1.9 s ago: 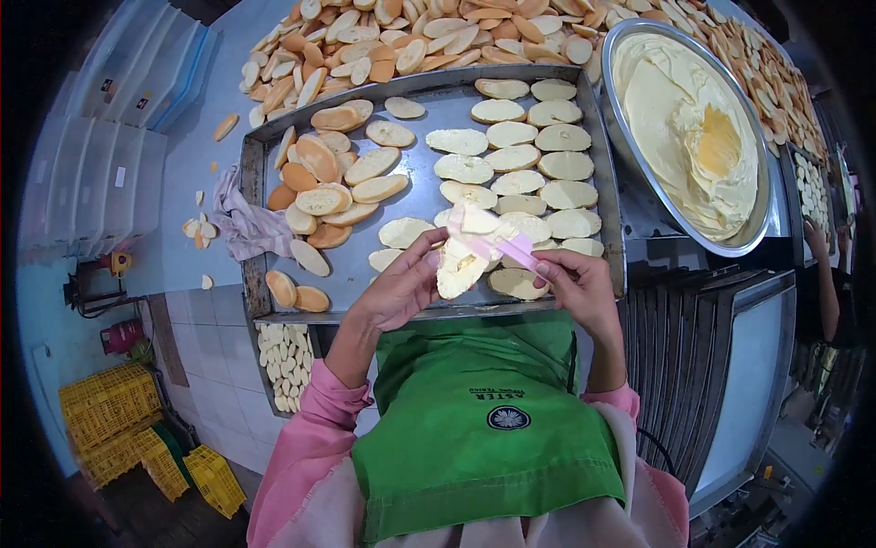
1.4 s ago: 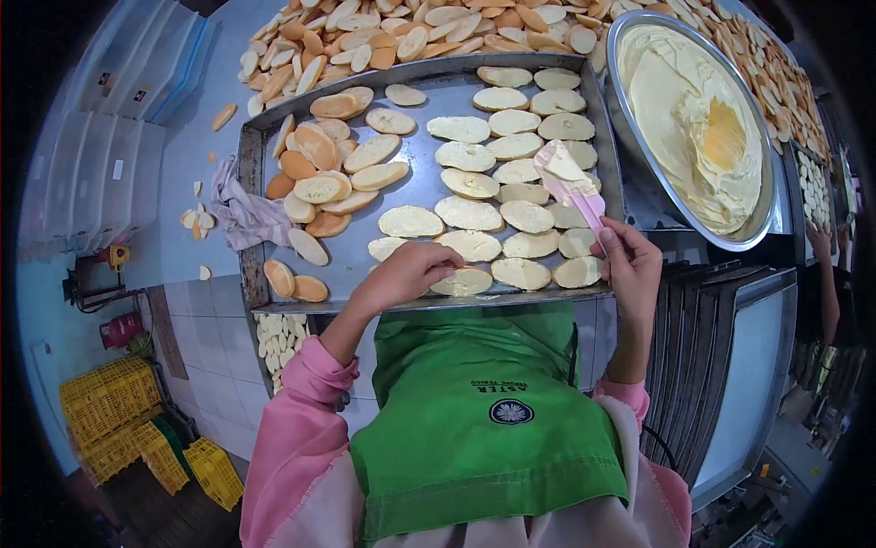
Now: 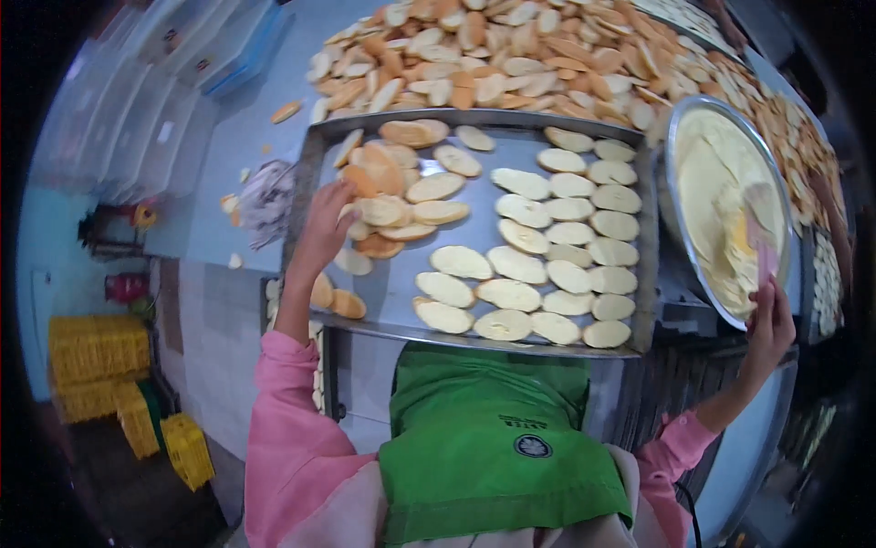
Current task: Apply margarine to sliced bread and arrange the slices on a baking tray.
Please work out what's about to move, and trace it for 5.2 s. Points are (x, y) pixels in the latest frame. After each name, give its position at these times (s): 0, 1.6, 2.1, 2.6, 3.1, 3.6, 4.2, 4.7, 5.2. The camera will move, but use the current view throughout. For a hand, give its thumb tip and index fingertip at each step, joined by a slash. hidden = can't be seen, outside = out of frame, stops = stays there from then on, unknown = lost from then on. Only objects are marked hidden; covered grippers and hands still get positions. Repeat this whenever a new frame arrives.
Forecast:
pink spatula: (761, 240) (552, 250) (549, 262) (584, 265) (559, 283) (619, 260) (625, 251) (773, 244) (747, 235)
oval bread slice: (382, 211) (495, 240) (521, 251) (515, 261) (508, 253) (503, 159) (514, 163) stops
oval bread slice: (457, 160) (457, 160) (457, 160) (457, 160) (457, 160) hidden hidden (441, 148) (411, 198)
left hand: (338, 213)/(335, 185) (480, 246)/(489, 205) (497, 246)/(500, 208) (493, 258)/(514, 226) (497, 253)/(508, 226) (486, 144)/(507, 140) (469, 150)/(487, 128) (443, 159)/(444, 139) (404, 202)/(400, 183)
right hand: (768, 284)/(767, 273) (599, 274)/(598, 257) (596, 278)/(596, 263) (621, 291)/(614, 282) (604, 302)/(598, 300) (646, 301)/(638, 296) (650, 298)/(644, 290) (785, 276)/(790, 275) (765, 248)/(767, 249)

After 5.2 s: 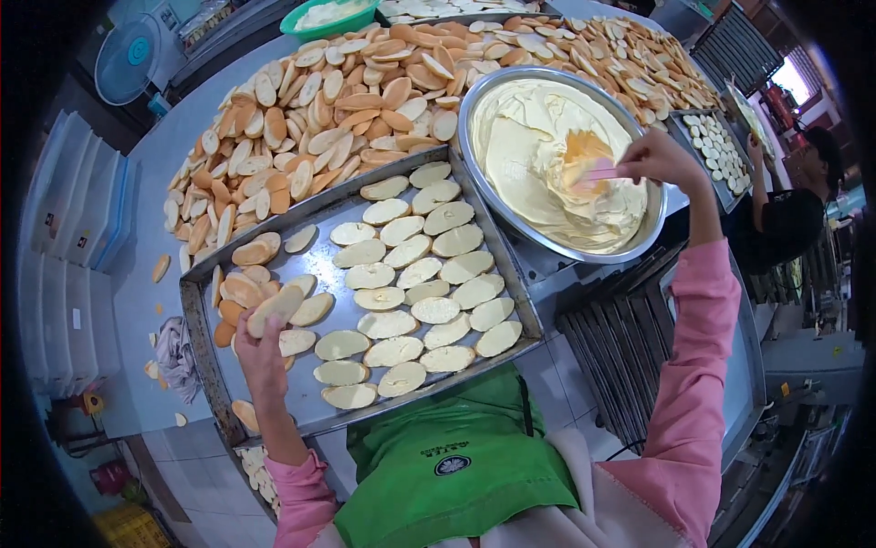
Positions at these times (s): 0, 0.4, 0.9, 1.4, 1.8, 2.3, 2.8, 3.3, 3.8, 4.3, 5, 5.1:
pink spatula: (597, 175) (487, 256) (410, 294) (408, 305) (425, 289) (428, 288) (478, 251) (485, 247) (437, 267) (399, 298) (432, 277) (410, 298)
oval bread slice: (275, 310) (341, 298) (353, 299) (373, 303) (372, 319) (355, 284) (346, 210) stops
oval bread slice: (312, 310) (312, 310) (312, 310) (312, 310) (312, 310) (312, 310) (312, 310) (312, 310) (302, 286) (362, 297) (344, 304) (341, 297)
left hand: (270, 316)/(263, 300) (327, 303)/(332, 276) (336, 311)/(336, 276) (343, 308)/(345, 274) (343, 323)/(361, 282) (356, 290)/(345, 260) (324, 223)/(312, 218) (305, 260)/(303, 254) (309, 279)/(291, 271) (333, 303)/(340, 293) (340, 325)/(328, 267) (346, 323)/(320, 260)
right hand: (621, 175)/(626, 174) (538, 273)/(531, 260) (461, 299)/(448, 286) (457, 303)/(449, 290) (478, 295)/(469, 291) (474, 294)/(467, 291) (516, 280)/(510, 275) (519, 277)/(512, 274) (473, 296)/(475, 283) (438, 316)/(437, 308) (480, 291)/(471, 278) (470, 305)/(461, 287)

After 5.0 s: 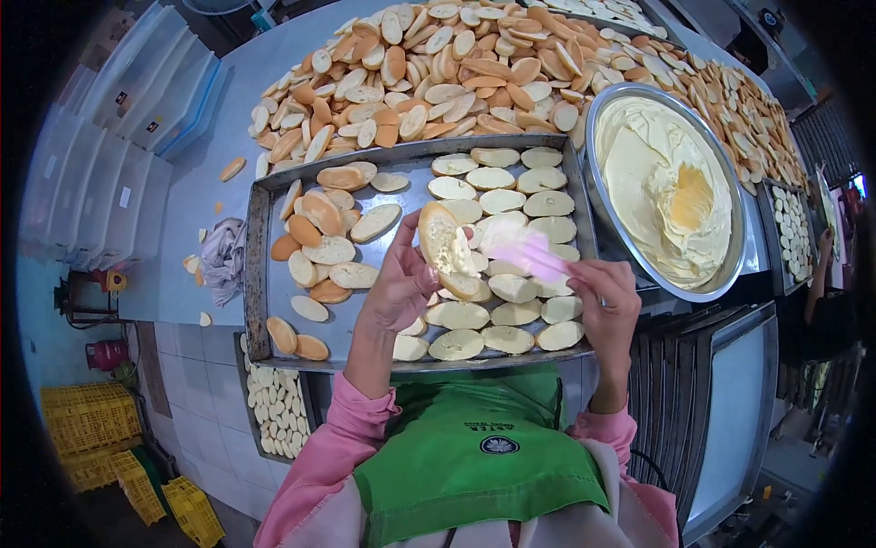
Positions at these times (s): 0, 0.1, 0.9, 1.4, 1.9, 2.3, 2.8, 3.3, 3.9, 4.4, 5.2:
pink spatula: (531, 255) (506, 268) (679, 201) (686, 206) (577, 272) (521, 269) (498, 270) (546, 251) (552, 248) (492, 269) (473, 278)
oval bread slice: (449, 251) (450, 245) (519, 276) (539, 297) (532, 291) (467, 283) (479, 300) (403, 256) (405, 272) stops
oval bread slice: (355, 275) (355, 275) (355, 275) (355, 275) (355, 275) (355, 275) (355, 275) (355, 275) (362, 277) (401, 243) (452, 277)
left hand: (437, 271)/(434, 211) (443, 270)/(430, 201) (433, 290)/(452, 237) (439, 290)/(454, 245) (450, 295)/(474, 241) (436, 285)/(428, 225) (444, 300)/(456, 254) (395, 244)/(402, 227) (364, 275)/(369, 254) (387, 256)/(372, 241) (434, 280)/(437, 237)
right hand: (571, 284)/(569, 268) (559, 294)/(559, 274) (705, 262)/(704, 249) (705, 206)/(708, 207) (625, 294)/(621, 284) (562, 296)/(562, 281) (540, 290)/(540, 277) (577, 285)/(580, 273) (582, 283)/(586, 271) (535, 299)/(526, 291) (513, 305)/(509, 290)

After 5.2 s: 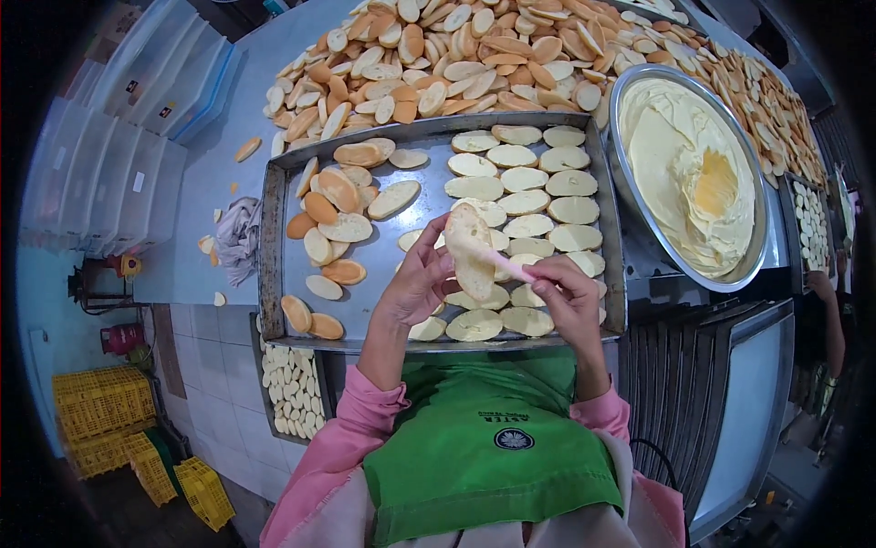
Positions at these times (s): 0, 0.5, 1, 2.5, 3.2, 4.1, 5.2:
pink spatula: (493, 256) (507, 253) (507, 240) (508, 239) (524, 236) (582, 226) (726, 199)
oval bread slice: (471, 252) (450, 240) (484, 284) (464, 261) (460, 281) (362, 328) (362, 328)
oval bread slice: (326, 326) (326, 326) (326, 326) (326, 326) (326, 326) (326, 326) (318, 307)
left hand: (452, 256)/(455, 214) (441, 254)/(439, 200) (462, 288)/(475, 234) (437, 250)/(457, 230) (433, 269)/(444, 244) (331, 301)/(338, 291) (319, 322)/(311, 298)
right hand: (533, 285)/(529, 269) (549, 283)/(550, 264) (555, 264)/(553, 248) (566, 271)/(559, 254) (567, 276)/(559, 259) (618, 272)/(618, 255) (758, 208)/(761, 215)

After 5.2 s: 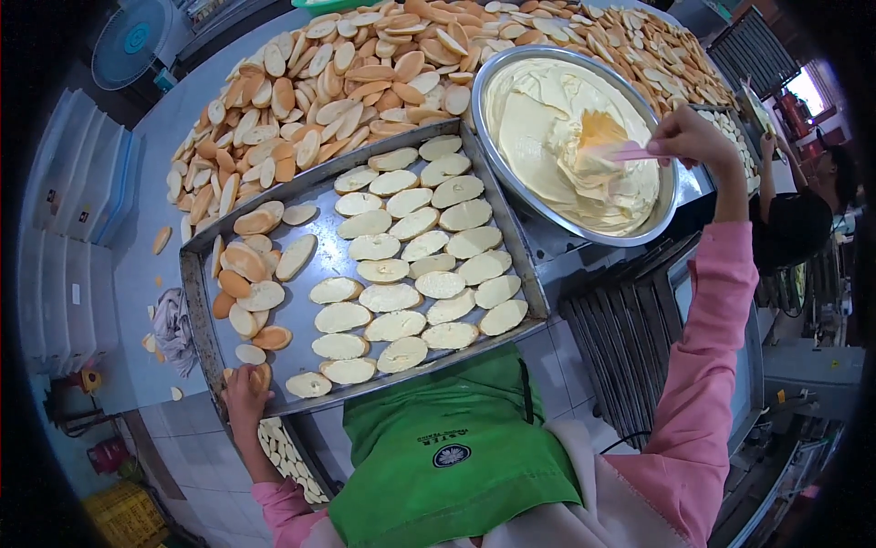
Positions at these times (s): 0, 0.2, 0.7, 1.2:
pink spatula: (616, 153) (615, 170) (386, 296) (392, 310)
oval bread slice: (259, 378) (247, 379) (334, 327) (292, 314)
left hand: (267, 391)/(252, 371) (257, 392)/(240, 371) (325, 333)/(331, 288) (314, 327)/(291, 271)
right hand: (653, 150)/(659, 156) (652, 178)/(650, 183) (439, 306)/(432, 295) (451, 304)/(442, 290)

